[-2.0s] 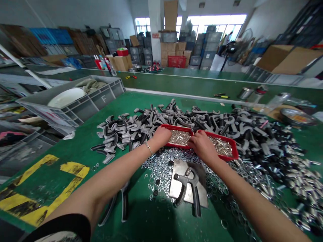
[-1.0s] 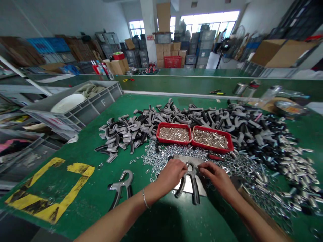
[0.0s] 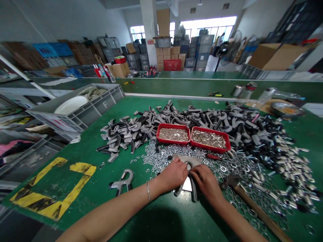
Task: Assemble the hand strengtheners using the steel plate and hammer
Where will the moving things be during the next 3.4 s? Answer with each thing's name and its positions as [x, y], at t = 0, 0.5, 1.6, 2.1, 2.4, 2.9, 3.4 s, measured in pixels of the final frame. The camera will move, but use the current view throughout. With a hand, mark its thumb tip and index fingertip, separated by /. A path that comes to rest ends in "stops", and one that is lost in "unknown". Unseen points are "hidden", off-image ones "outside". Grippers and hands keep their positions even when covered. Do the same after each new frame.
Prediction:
wooden-handled claw hammer: [247, 200] [247, 200] [239, 184] [202, 182] [215, 181] [220, 185] hidden
left hand: [187, 172]/[185, 173] [173, 149]/[176, 149] [168, 131]/[169, 132] [172, 158]/[171, 156] [183, 158]/[185, 160] [186, 158]/[187, 160] [188, 161]/[187, 162]
right hand: [192, 172]/[191, 174] [188, 173]/[186, 173] [243, 193]/[249, 195] [205, 186]/[206, 190] [215, 183]/[214, 193] [220, 188]/[215, 197] unknown

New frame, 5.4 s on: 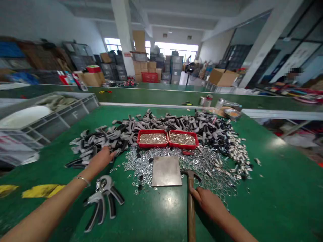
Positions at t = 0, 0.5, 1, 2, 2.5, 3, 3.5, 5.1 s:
grey and black straight handle: [111, 152] [104, 145] [149, 195] [156, 195] [148, 202] [158, 202] [162, 209] [163, 186]
silver coil spring: hidden hidden [204, 164] [173, 211] [176, 212] [172, 204] [173, 206] [165, 173]
left hand: [117, 152]/[112, 153] [105, 150]/[106, 148] [145, 195]/[151, 191] [150, 191]/[156, 189] [144, 196]/[152, 194] [166, 200]/[165, 197] [170, 210]/[169, 205] [167, 178]/[166, 182]
right hand: [192, 190]/[197, 201] [246, 168]/[252, 175] [203, 163]/[203, 162] [177, 202]/[177, 207] [182, 207]/[180, 211] [177, 200]/[176, 203] [176, 201]/[174, 203] [197, 197]/[195, 199]

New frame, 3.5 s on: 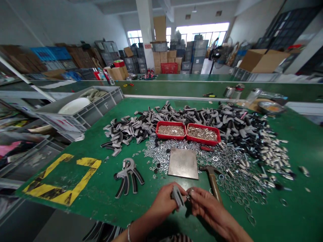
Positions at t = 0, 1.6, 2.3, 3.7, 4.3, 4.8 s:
grey and black straight handle: [177, 197] [179, 176] [179, 182] [193, 184] [199, 182] hidden
silver coil spring: [188, 196] [181, 165] [179, 171] [191, 172] [194, 162] hidden
black adjustment knob screw: hidden hidden hidden hidden [255, 175] [208, 181]
left hand: [184, 199]/[184, 195] [183, 170]/[182, 173] [185, 175]/[186, 180] [198, 178]/[196, 181] [200, 166]/[201, 170] unknown
right hand: [192, 192]/[189, 194] [214, 194]/[211, 196] unknown

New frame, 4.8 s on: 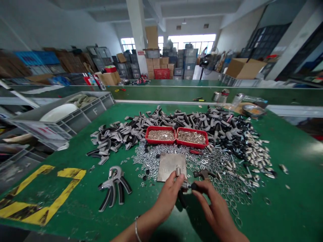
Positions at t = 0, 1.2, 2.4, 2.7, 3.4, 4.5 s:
grey and black straight handle: hidden [168, 190] [165, 191] [160, 194] [165, 187] [173, 189]
silver coil spring: hidden [168, 176] [164, 178] [160, 178] [164, 174] [173, 180]
black adjustment knob screw: [193, 186] [174, 190] [170, 192] [168, 194] [173, 187] [180, 187]
right hand: [196, 194]/[193, 186] [177, 187]/[172, 201] [172, 186]/[170, 207] [166, 201]/[173, 198] [170, 192]/[175, 194] [181, 182]/[178, 197]

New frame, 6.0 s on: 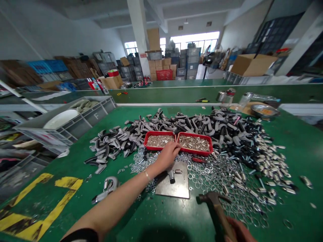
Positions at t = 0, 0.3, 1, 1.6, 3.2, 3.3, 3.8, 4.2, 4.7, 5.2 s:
wooden-handled claw hammer: [223, 220] [216, 208] [202, 183] [191, 177] [208, 186] stops
grey and black straight handle: [166, 175] [167, 173] [168, 175] [168, 176] hidden [185, 207] [182, 227] [183, 237] outside [180, 197]
grey and black hooked handle: hidden hidden hidden hidden [167, 124] [163, 138] [153, 210] [165, 221] [171, 231] [172, 182]
silver coil spring: [178, 172] [178, 172] [176, 172] hidden hidden hidden [184, 196] [183, 203] [189, 222] [182, 174]
left hand: [180, 148]/[182, 148] [170, 163]/[168, 167] [177, 178]/[171, 161] [174, 186]/[167, 159] [169, 124]/[170, 124] [163, 136]/[164, 133] [155, 193]/[159, 195] [168, 213]/[173, 212] outside/[173, 225] [182, 196]/[176, 176]

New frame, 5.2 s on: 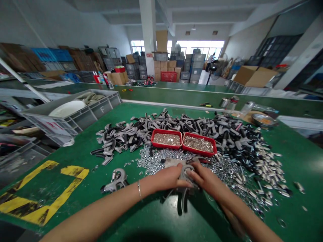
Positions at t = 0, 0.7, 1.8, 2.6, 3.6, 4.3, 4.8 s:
wooden-handled claw hammer: [210, 187] [210, 187] hidden [207, 176] [201, 180] [226, 202] [226, 202]
grey and black straight handle: [185, 195] [178, 183] [177, 185] [178, 185] [183, 182] [177, 188] [175, 182]
grey and black hooked handle: [178, 180] [172, 173] [175, 172] hidden hidden [187, 183] [186, 182]
silver coil spring: [188, 173] [184, 172] [184, 171] [185, 171] hidden [177, 171] [177, 169]
left hand: [190, 192]/[183, 174] [190, 142]/[190, 144] [176, 168]/[175, 171] [182, 171]/[180, 172] [179, 183]/[174, 160] [172, 178]/[172, 171] [178, 183]/[176, 171]
right hand: [191, 170]/[190, 168] [196, 142]/[194, 143] [188, 166]/[188, 169] [201, 172]/[200, 172] [193, 178]/[194, 181] [206, 162]/[205, 162] [195, 159]/[197, 160]

